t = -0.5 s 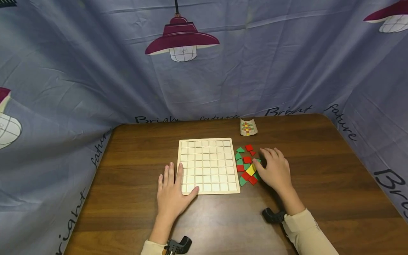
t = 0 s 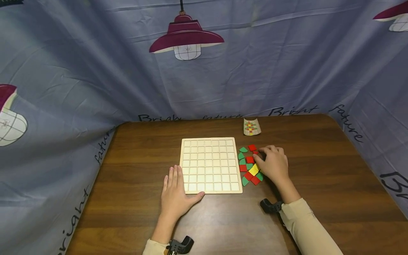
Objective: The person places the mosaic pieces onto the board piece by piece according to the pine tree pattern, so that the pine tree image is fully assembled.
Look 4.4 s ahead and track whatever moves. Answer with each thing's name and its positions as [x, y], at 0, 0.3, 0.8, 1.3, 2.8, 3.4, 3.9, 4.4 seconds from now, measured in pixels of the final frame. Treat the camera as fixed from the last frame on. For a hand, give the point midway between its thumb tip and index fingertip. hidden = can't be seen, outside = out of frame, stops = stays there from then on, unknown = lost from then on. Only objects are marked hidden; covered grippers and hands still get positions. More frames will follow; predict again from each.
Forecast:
red triangle mosaic piece: [256, 152] [256, 152] [256, 153] [256, 151] [254, 144] [223, 136] [209, 137] [207, 139]
right hand: [262, 153] [261, 153] [261, 152] [260, 151] [257, 142] [227, 134] [212, 135] [211, 137]

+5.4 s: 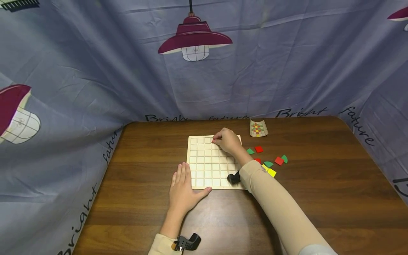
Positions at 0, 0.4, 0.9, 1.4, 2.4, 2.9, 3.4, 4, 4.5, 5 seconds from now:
green quarter-circle mosaic piece: [251, 152] [251, 152] [251, 152] [251, 152] [251, 152] [251, 152] [250, 151] [250, 150] [242, 146] [221, 141]
right hand: [216, 141] [217, 144] [223, 140] [255, 135] [270, 148] [255, 150] [254, 153] [255, 151] [245, 146] [222, 141]

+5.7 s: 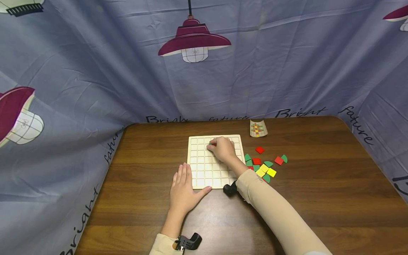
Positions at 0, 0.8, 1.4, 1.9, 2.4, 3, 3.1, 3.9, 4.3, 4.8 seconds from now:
right hand: [211, 145] [210, 149] [210, 149] [210, 149] [211, 150] [216, 144] [219, 142] [263, 144] [265, 149] [262, 147]

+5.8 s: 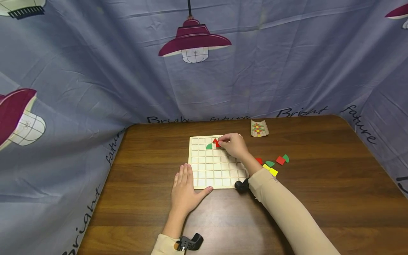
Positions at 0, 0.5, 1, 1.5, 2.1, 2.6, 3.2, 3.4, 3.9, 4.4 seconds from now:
right hand: [222, 142] [219, 144] [219, 145] [219, 146] [219, 147] [230, 143] [269, 142] [265, 146] [253, 155] [254, 157]

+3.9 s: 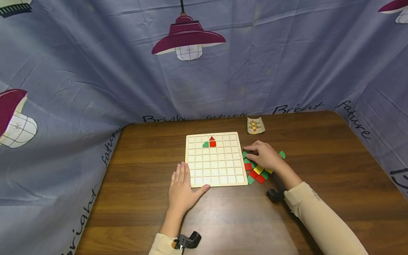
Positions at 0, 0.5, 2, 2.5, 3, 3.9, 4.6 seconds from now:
green quarter-circle mosaic piece: [245, 154] [246, 154] [221, 141] [219, 143] stops
right hand: [249, 152] [251, 155] [223, 142] [221, 144] [221, 145] [226, 145] [272, 141]

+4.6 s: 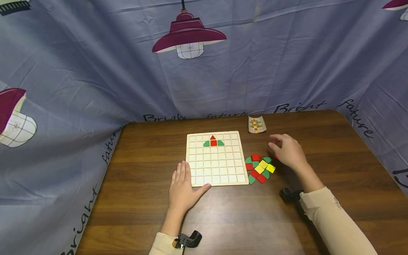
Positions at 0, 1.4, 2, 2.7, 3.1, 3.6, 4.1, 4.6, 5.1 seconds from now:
green quarter-circle mosaic piece: hidden [285, 153] [277, 148] [221, 146] [202, 150] stops
right hand: [273, 141] [287, 153] [279, 147] [223, 147] [205, 149] [200, 151] stops

